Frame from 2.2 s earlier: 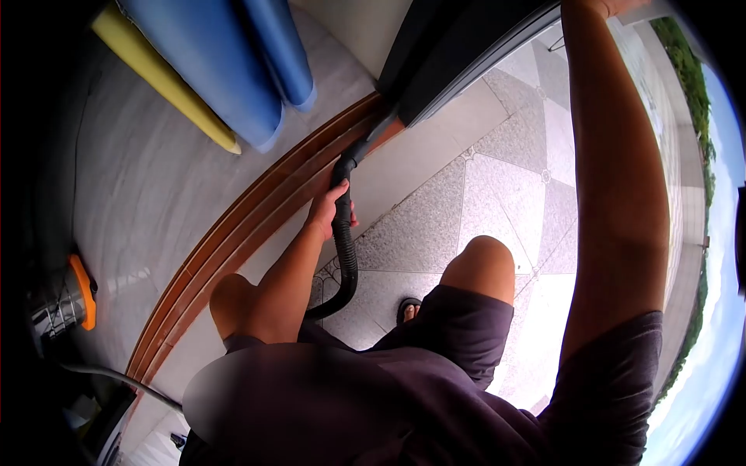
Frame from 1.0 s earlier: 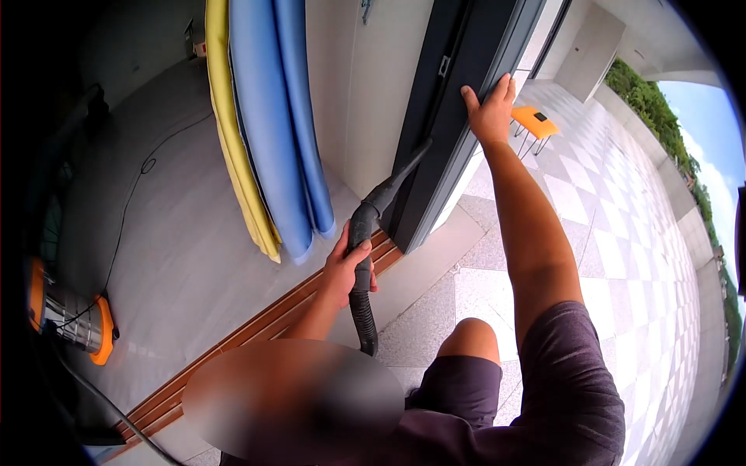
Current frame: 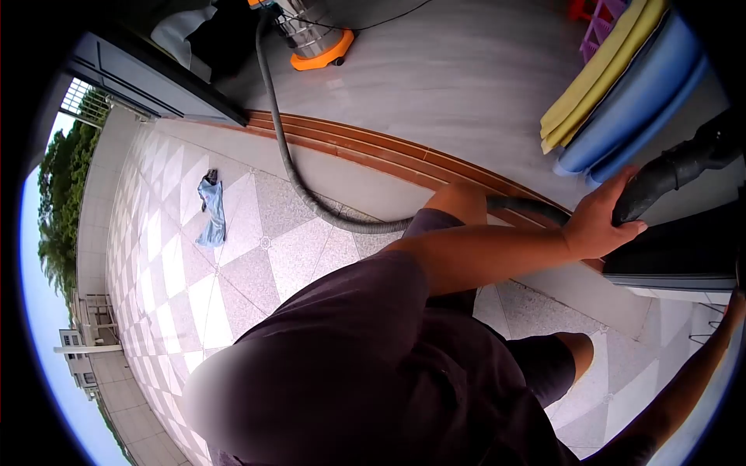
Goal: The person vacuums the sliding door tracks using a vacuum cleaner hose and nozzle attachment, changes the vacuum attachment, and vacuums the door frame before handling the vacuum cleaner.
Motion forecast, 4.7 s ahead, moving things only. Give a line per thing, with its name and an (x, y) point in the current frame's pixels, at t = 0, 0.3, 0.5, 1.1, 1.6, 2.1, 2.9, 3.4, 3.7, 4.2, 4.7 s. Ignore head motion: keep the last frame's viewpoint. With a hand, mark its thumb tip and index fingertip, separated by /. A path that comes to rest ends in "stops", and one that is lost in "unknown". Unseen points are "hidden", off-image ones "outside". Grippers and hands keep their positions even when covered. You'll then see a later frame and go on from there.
black vacuum hose with nozzle: (641, 192) (550, 143) (536, 151) (538, 183) (422, 182) (370, 162) (355, 152) (448, 160) (458, 171) (430, 159) (426, 157)
left hand: (639, 228)/(634, 164) (577, 175)/(563, 159) (562, 153)/(554, 155) (439, 352)/(456, 305) (373, 318)/(400, 290) (337, 207)/(352, 205) (349, 144)/(357, 143) (336, 206)/(354, 191) (343, 198)/(355, 181) (348, 195)/(352, 179) (324, 212)/(331, 187)

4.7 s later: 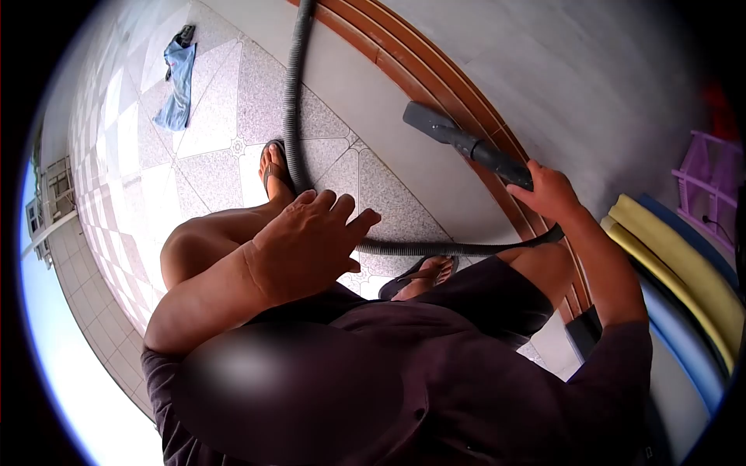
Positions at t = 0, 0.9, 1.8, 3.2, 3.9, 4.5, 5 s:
black vacuum hose with nozzle: (513, 172) (400, 153) (331, 68) (265, 17) (285, 46) (295, 56) (406, 208)
left hand: (354, 267)/(377, 218) (346, 295)/(363, 242) (295, 288)/(322, 248) outside (291, 37)/(301, 53) (258, 99)/(272, 81) (251, 91)/(260, 79)
right hand: (511, 190)/(532, 179) (388, 175)/(409, 175) (319, 86)/(336, 86) (325, 82)/(333, 60) (287, 67)/(301, 46) (283, 63)/(297, 40) (404, 239)/(421, 199)

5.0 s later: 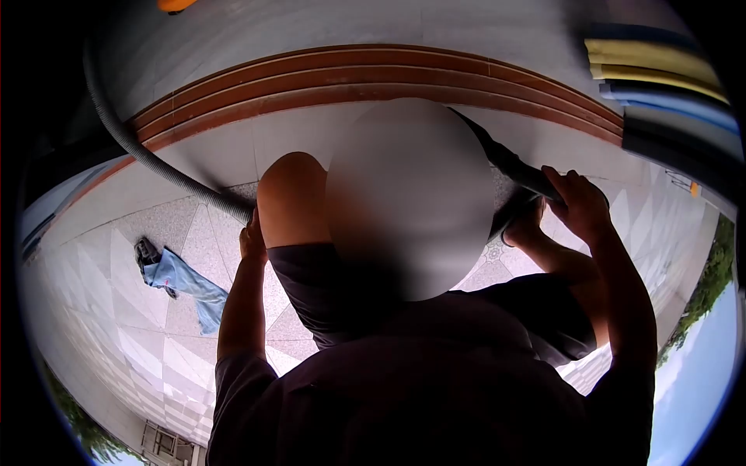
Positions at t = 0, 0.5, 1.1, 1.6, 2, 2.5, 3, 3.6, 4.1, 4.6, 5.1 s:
black vacuum hose with nozzle: (536, 181) (552, 174) (590, 168) (585, 181) (581, 74) (228, 64) (327, 16) outside (352, 178) (671, 154) (605, 43)
left hand: (271, 223)/(264, 208) (244, 246)/(224, 239) (220, 261)/(205, 236) (311, 261)/(304, 253) (244, 239)/(229, 230) (161, 258)/(163, 255) (209, 263)/(218, 259) (149, 262)/(160, 255) (209, 146)/(215, 149) unknown
right hand: (553, 201)/(547, 167) (565, 200)/(567, 166) (591, 187)/(592, 175) (591, 203)/(592, 185) (572, 100)/(585, 78) (132, 121)/(165, 86) unknown

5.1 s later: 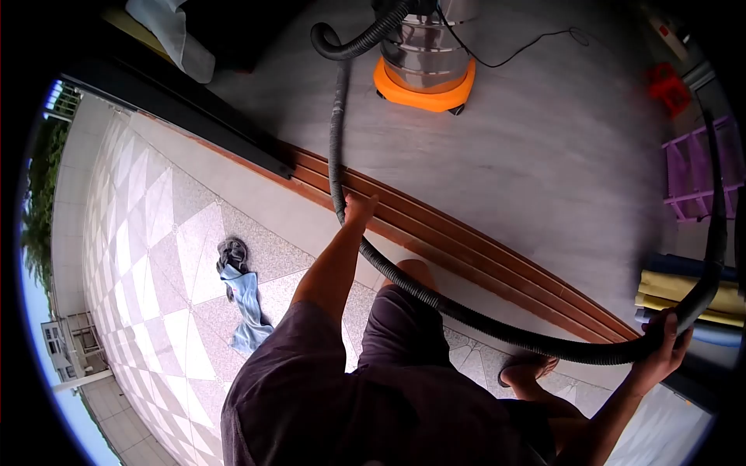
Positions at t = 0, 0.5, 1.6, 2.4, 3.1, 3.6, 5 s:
black vacuum hose with nozzle: (606, 353) (607, 162) (440, 255) (382, 246) (378, 228) (331, 193) (330, 210)
left hand: (378, 196)/(349, 192) (425, 223)/(424, 228) (229, 147)/(228, 115) (199, 133)/(197, 97) (355, 161)/(343, 143) (310, 173)/(305, 176) (295, 180)/(293, 192)
right hand: (675, 315)/(677, 311) (661, 118)/(676, 68) (454, 277)/(450, 244) (393, 262)/(390, 232) (377, 238)/(381, 212) (338, 208)/(344, 197) (433, 173)/(420, 150)

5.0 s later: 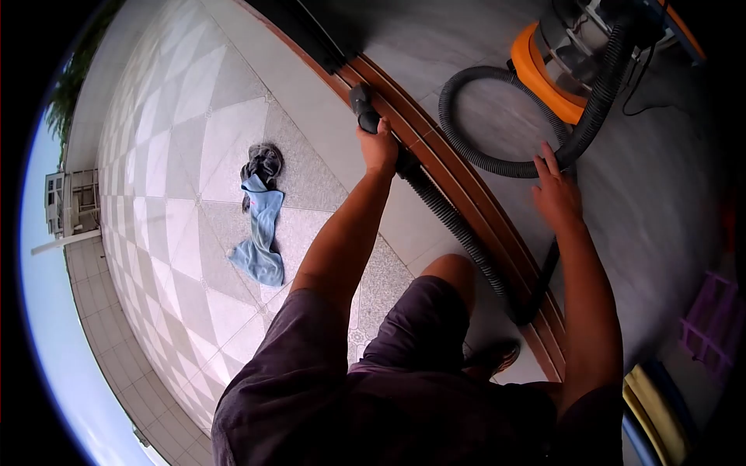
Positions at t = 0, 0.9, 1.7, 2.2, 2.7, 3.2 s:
black vacuum hose with nozzle: (406, 165) (378, 122) (503, 238) (512, 259) (440, 132) (470, 111)
left hand: (382, 115)/(370, 125) (366, 78)/(367, 89) (516, 240)/(503, 229) (513, 227)/(500, 214) (413, 78)/(403, 73) (467, 80)/(440, 69)
right hand: (537, 186)/(536, 156) (521, 302)/(523, 274) (529, 340)/(539, 316) (528, 317)/(543, 293) (517, 328)/(530, 308) (576, 200)/(588, 182)

